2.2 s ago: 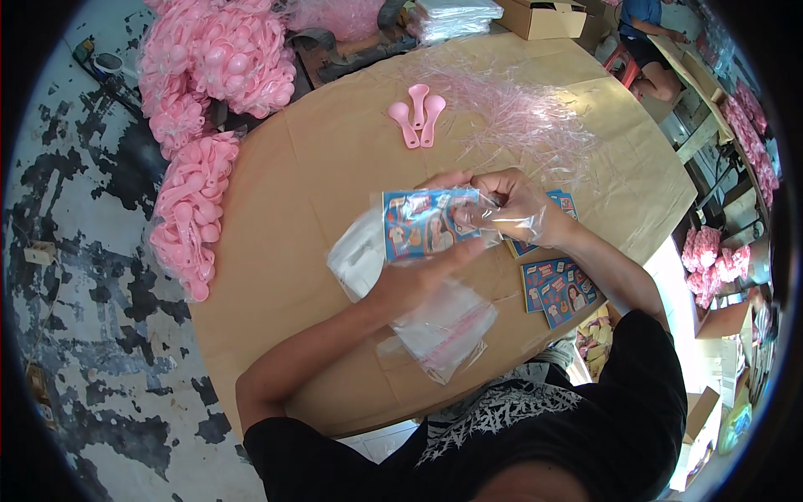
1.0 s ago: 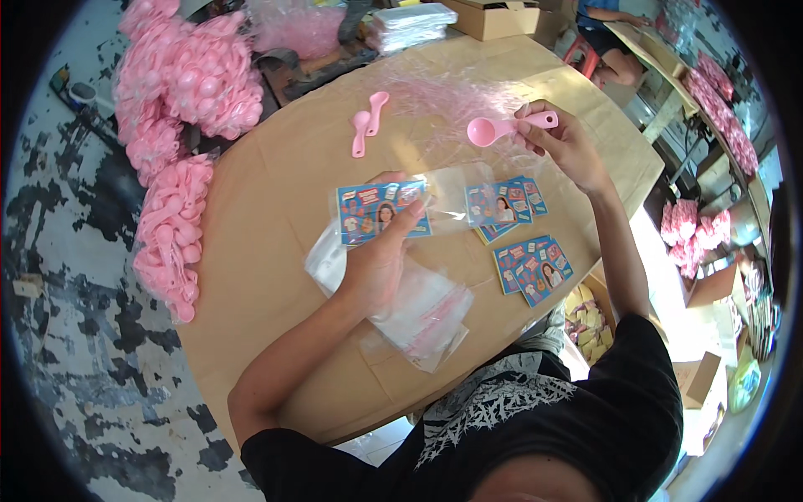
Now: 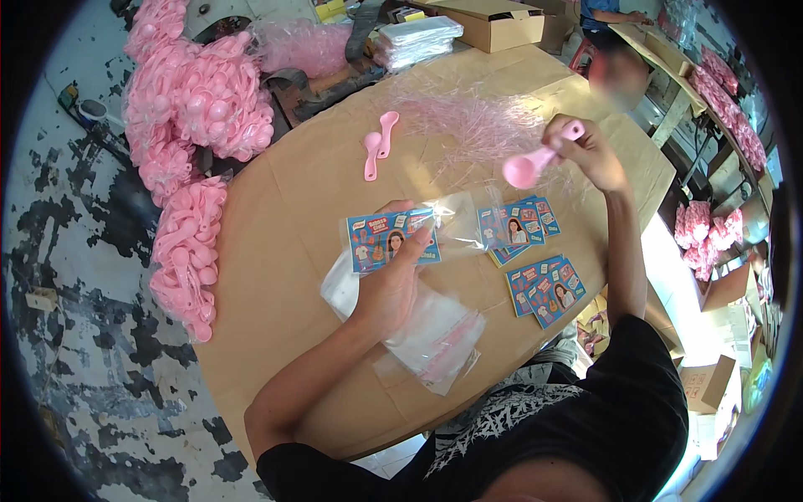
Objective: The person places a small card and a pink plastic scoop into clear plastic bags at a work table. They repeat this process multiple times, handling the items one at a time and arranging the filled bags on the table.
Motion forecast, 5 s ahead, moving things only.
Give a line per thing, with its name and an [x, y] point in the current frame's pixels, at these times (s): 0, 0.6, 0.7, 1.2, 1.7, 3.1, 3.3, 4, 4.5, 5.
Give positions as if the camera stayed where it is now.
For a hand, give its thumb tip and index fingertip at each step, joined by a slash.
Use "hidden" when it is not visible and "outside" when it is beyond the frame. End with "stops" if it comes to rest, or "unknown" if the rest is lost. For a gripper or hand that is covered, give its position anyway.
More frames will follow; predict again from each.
blue printed card with yellow back: [393, 240] [394, 244] [395, 244] [383, 237] [385, 235] [384, 245] [383, 245] [385, 237] [385, 239] [514, 151]
clear plastic bag: [424, 232] [424, 237] [425, 238] [414, 226] [412, 229] [416, 236] [417, 235] [417, 226] [420, 233] [528, 126]
pink plastic scoop: [541, 157] [572, 136] [574, 142] [525, 166] [496, 192] [542, 239] [549, 240] [491, 196] [439, 235] [519, 151]
left hand: [417, 231]/[403, 203] [418, 237]/[403, 205] [423, 238]/[408, 206] [384, 223]/[390, 196] [374, 224]/[388, 194] [425, 241]/[400, 212] [419, 238]/[398, 217] [409, 230]/[394, 203] [420, 235]/[404, 198] [443, 240]/[413, 190]
right hand: [545, 132]/[540, 139] [580, 96]/[555, 116] [580, 98]/[557, 116] [529, 146]/[541, 153] [498, 176]/[514, 184] [497, 215]/[499, 221] [507, 202]/[510, 217] [509, 152]/[492, 167] [467, 227]/[460, 169] [512, 84]/[488, 37]

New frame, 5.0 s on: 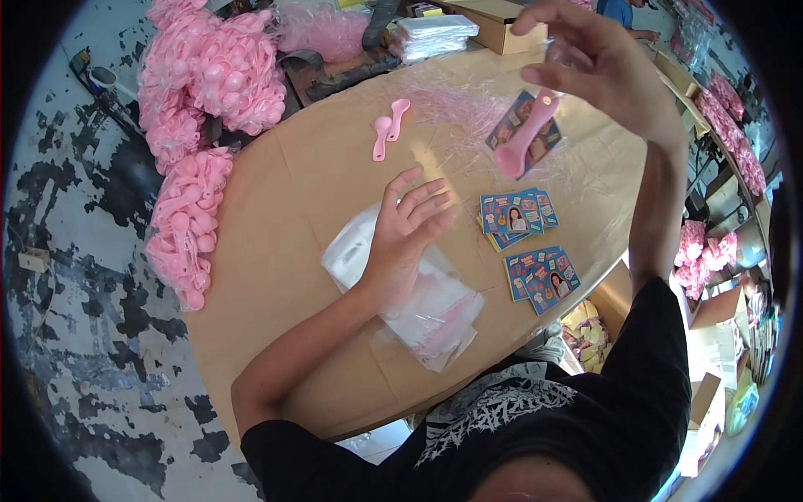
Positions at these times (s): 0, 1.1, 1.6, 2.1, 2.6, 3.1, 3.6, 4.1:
blue printed card with yellow back: [523, 134] [470, 252] [475, 258] [479, 260] [479, 260] [480, 261] [471, 255] [466, 235]
clear plastic bag: [537, 113] [459, 231] [466, 242] [470, 244] [469, 240] [470, 245] [464, 236] [453, 215]
pink plastic scoop: [528, 132] [443, 226] [447, 235] [452, 234] [451, 232] [452, 233] [440, 228] [432, 205]
left hand: [449, 217]/[423, 171] [426, 207]/[444, 204] [437, 215]/[423, 182] [445, 220]/[436, 182] [439, 218]/[435, 186] [447, 222]/[440, 185] [433, 207]/[443, 198] [414, 197]/[423, 184]
right hand: [525, 75]/[508, 32] [463, 173]/[450, 156] [443, 194]/[439, 177] [452, 189]/[459, 178] [473, 178]/[467, 164] [449, 189]/[451, 177] [535, 133]/[522, 123] [455, 203]/[448, 199]

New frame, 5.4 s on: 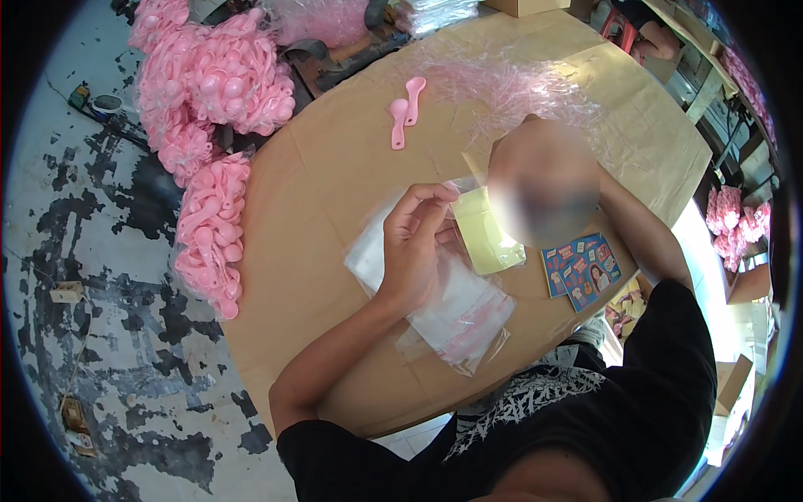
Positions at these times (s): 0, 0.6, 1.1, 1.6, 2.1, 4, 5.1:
blue printed card with yellow back: [487, 230] [489, 234] [494, 229] [662, 268] hidden hidden hidden
clear plastic bag: [484, 223] [487, 229] [492, 222] [658, 261] hidden hidden hidden
pink plastic scoop: [453, 196] [455, 195] [459, 195] [640, 243] hidden hidden hidden
blue printed card with yellow back: [590, 275] [590, 275] [590, 275] [590, 275] [590, 275] [590, 275] [584, 256]
clear plastic bag: hidden hidden hidden hidden [447, 283] [457, 167] [436, 203]
clear plastic bag: hidden hidden hidden hidden hidden [488, 230] [470, 231]
left hand: [443, 199]/[451, 194] [440, 205]/[452, 208] [482, 222]/[457, 210] [451, 194]/[447, 177] [398, 193]/[425, 181] [495, 271]/[491, 254] [442, 195]/[454, 189]
right hand: [501, 175]/[490, 183] [508, 175]/[503, 186] [515, 156]/[506, 162] [654, 227]/[648, 211] [468, 265]/[487, 250] [501, 178]/[494, 185] [583, 250]/[582, 224]

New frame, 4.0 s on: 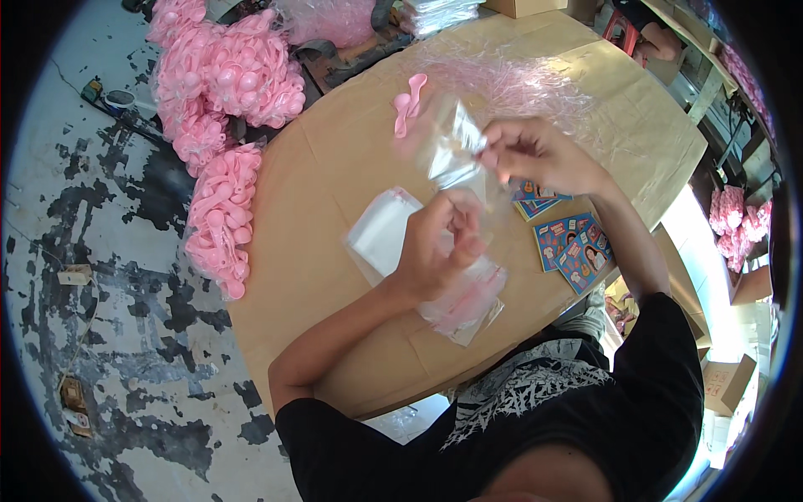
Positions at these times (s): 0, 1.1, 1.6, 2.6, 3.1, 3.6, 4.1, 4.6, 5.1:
pink plastic scoop: [415, 93] [415, 93] [415, 93] [415, 93] [415, 93] [415, 93] [415, 93] [401, 97] [553, 134]
blue printed card with yellow back: [585, 257] [577, 235] [510, 161] [479, 198] [450, 180] [446, 173] [430, 193] [424, 187] [397, 180]
clear plastic bag: [449, 144] [432, 182] [433, 178] [440, 176] [452, 180] [454, 174] [464, 192] [458, 186] [429, 176]
left hand: [486, 237]/[483, 224] [437, 172]/[449, 169] [431, 172]/[443, 168] [444, 178]/[447, 162] [466, 190]/[463, 159] [433, 172]/[435, 140] [461, 193]/[439, 160] [452, 184]/[438, 159] [389, 161]/[406, 145]
right hand: [490, 153]/[485, 162] [575, 227]/[573, 203] [517, 159]/[510, 161] [490, 196]/[483, 196] [480, 192]/[465, 187] [470, 178]/[466, 176] [470, 77]/[472, 101] [403, 107]/[412, 99] [562, 126]/[556, 139]

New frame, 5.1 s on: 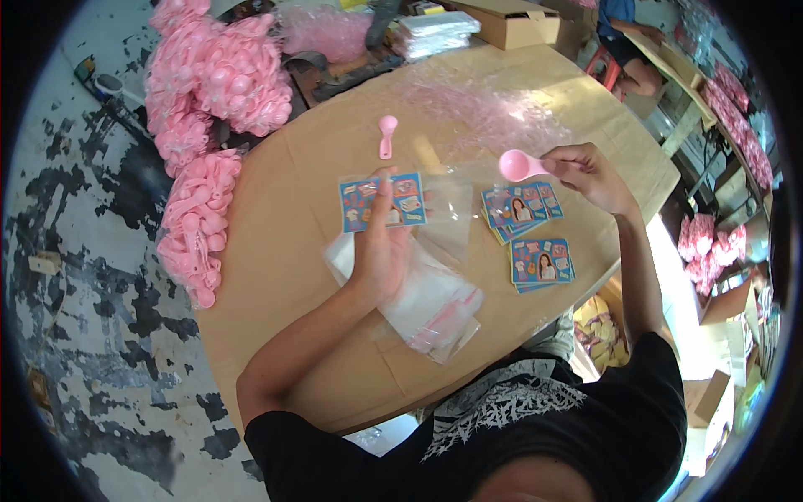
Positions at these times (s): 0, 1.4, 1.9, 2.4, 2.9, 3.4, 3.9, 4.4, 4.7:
pink plastic scoop: [536, 166] [488, 197] [462, 205] [481, 183] [453, 179] [523, 91] [415, 211] [427, 208] [429, 219]
blue printed card with yellow back: [383, 202] [391, 205] [380, 206] [395, 205] [381, 205] [456, 122] [445, 228] [470, 243] [461, 250]
clear plastic bag: [414, 200] [424, 200] [412, 204] [425, 195] [414, 191] [488, 106] [427, 201] [444, 212] [447, 224]
left hand: [378, 182]/[393, 168] [429, 203]/[405, 167] [437, 208]/[416, 170] [427, 202]/[411, 173] [420, 194]/[426, 178] [423, 197]/[419, 170] [454, 223]/[451, 192] [426, 212]/[459, 210] [407, 191]/[440, 186]
right hand: [545, 159]/[537, 171] [506, 177]/[495, 189] [484, 193]/[490, 192] [509, 168]/[507, 177] [477, 136]/[477, 162] [531, 72]/[532, 73] [401, 142]/[406, 140] [421, 134]/[415, 136] [429, 155]/[428, 159]

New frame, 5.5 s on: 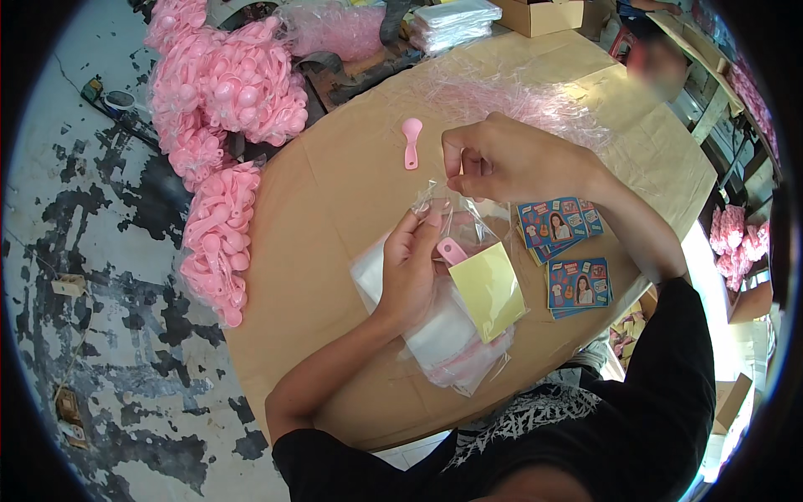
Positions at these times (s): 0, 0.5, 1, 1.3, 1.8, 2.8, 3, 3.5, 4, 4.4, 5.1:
pink plastic scoop: [455, 255] [462, 259] [462, 258] [458, 249] [450, 224] [453, 220] [452, 219] [452, 217] [447, 213] [460, 230] [465, 230]
blue printed card with yellow back: [487, 291] [492, 296] [487, 303] [479, 293] [479, 269] [484, 251] [483, 250] [481, 254] [478, 264] [486, 274] [494, 278]
clear plastic bag: [474, 264] [482, 273] [482, 272] [476, 267] [468, 241] [472, 222] [471, 223] [478, 243] [476, 254] [485, 268] [492, 270]
left hand: [428, 211]/[447, 197] [436, 218]/[457, 203] [445, 221]/[459, 204] [438, 212]/[455, 194] [439, 206]/[459, 192] [432, 207]/[455, 196] [428, 206]/[451, 199] [430, 205]/[447, 184] [432, 211]/[443, 197] [452, 219]/[466, 206] [465, 241]/[459, 244]
right hand: [465, 184]/[454, 171] [448, 210]/[451, 196] [464, 143]/[473, 135] [554, 82]/[541, 75] [467, 224]/[463, 215] [464, 196]/[459, 197] [470, 192]/[471, 199] [471, 195]/[459, 191] [479, 195]/[461, 190] [504, 220]/[482, 223] [519, 219]/[507, 229]

